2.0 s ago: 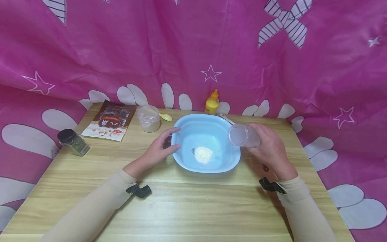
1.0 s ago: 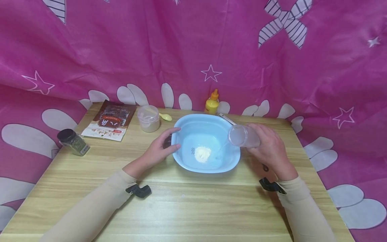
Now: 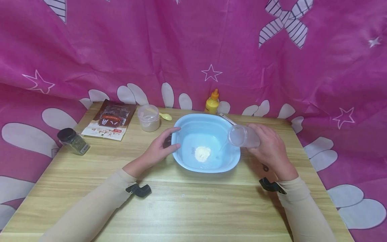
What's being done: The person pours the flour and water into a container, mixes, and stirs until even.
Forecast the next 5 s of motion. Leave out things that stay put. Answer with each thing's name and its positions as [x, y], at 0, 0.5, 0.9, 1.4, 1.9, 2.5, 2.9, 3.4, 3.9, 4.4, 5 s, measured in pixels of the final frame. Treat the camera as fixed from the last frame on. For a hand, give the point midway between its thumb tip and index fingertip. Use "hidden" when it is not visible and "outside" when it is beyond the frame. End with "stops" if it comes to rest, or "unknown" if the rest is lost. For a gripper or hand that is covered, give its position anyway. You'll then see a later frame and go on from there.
clear plastic cup: [244, 136] [244, 136] [244, 136] [247, 134] [256, 129] [274, 123] [280, 124] [284, 124] stops
right hand: [245, 137] [245, 137] [245, 137] [245, 137] [251, 130] [268, 121] [275, 121] [278, 123] [280, 122] stops

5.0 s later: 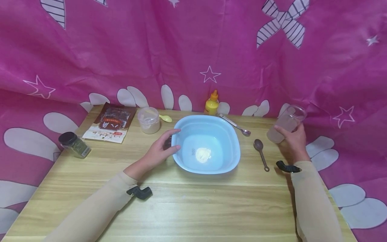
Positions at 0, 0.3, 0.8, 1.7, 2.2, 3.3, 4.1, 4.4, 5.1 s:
right hand: [282, 121] [284, 123] [289, 131] [267, 147] [261, 157] [261, 162] [262, 162] [262, 161] [267, 152]

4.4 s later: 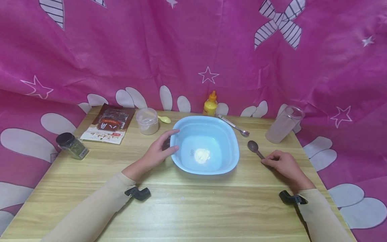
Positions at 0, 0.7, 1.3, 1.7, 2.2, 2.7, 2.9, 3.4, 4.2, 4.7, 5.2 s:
dark brown measuring spoon: [258, 153] [260, 149] [264, 148] [266, 144] [263, 127] [241, 125] [235, 125] [223, 128] [216, 133] [215, 134] [214, 136]
right hand: [261, 162] [266, 153] [271, 146] [272, 138] [271, 121] [246, 116] [238, 116] [222, 120] [212, 127] [210, 129] [209, 130]

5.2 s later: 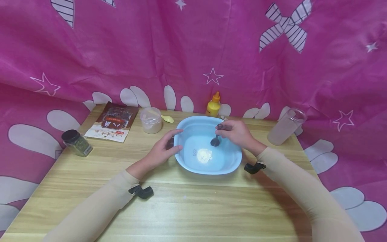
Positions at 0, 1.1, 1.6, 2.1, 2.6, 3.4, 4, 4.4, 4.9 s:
dark brown measuring spoon: [217, 136] [217, 148] [219, 140] [214, 142] [213, 149] [213, 152] [214, 144] [208, 151] [215, 147]
right hand: [213, 130] [213, 142] [214, 135] [211, 136] [210, 141] [210, 145] [210, 141] [206, 146] [211, 141]

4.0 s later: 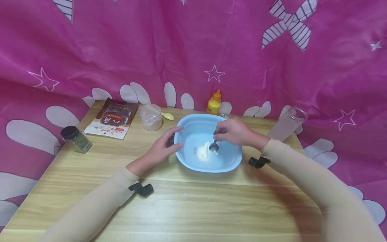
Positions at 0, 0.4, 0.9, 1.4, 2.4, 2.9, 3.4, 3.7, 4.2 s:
dark brown measuring spoon: [215, 142] [209, 149] [215, 145] [210, 135] [216, 138] [215, 136] [213, 140] [209, 150] [215, 141]
right hand: [211, 139] [207, 145] [212, 139] [207, 132] [212, 136] [211, 135] [210, 137] [206, 145] [211, 138]

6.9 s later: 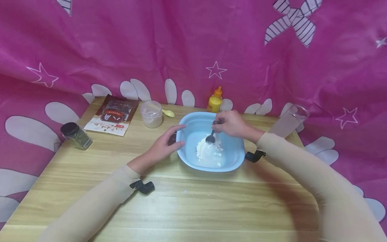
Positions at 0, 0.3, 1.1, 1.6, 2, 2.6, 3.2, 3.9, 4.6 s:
dark brown measuring spoon: [212, 134] [215, 141] [211, 132] [210, 140] [208, 139] [209, 140] [208, 135] [206, 129] [207, 144]
right hand: [210, 129] [210, 136] [208, 128] [205, 136] [204, 133] [206, 134] [203, 130] [199, 125] [201, 136]

